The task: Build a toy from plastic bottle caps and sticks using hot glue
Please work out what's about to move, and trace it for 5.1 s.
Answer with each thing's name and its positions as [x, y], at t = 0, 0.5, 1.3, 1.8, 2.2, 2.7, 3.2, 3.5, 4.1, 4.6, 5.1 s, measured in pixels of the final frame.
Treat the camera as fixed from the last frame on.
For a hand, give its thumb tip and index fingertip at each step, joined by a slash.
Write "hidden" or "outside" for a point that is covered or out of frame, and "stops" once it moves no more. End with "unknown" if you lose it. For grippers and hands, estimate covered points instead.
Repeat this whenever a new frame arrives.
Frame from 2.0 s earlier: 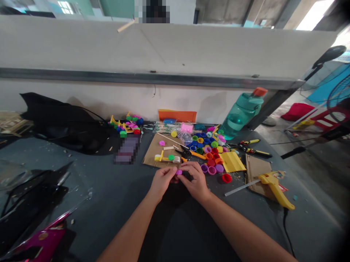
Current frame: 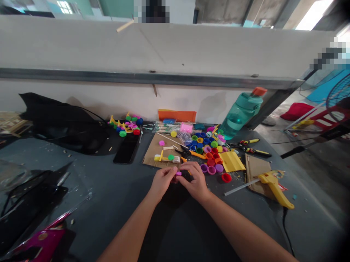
right hand: [178, 175]/[179, 171] [179, 175]/[179, 170] [180, 173]/[176, 163] [178, 178]/[175, 162] [181, 172]/[178, 167] stops

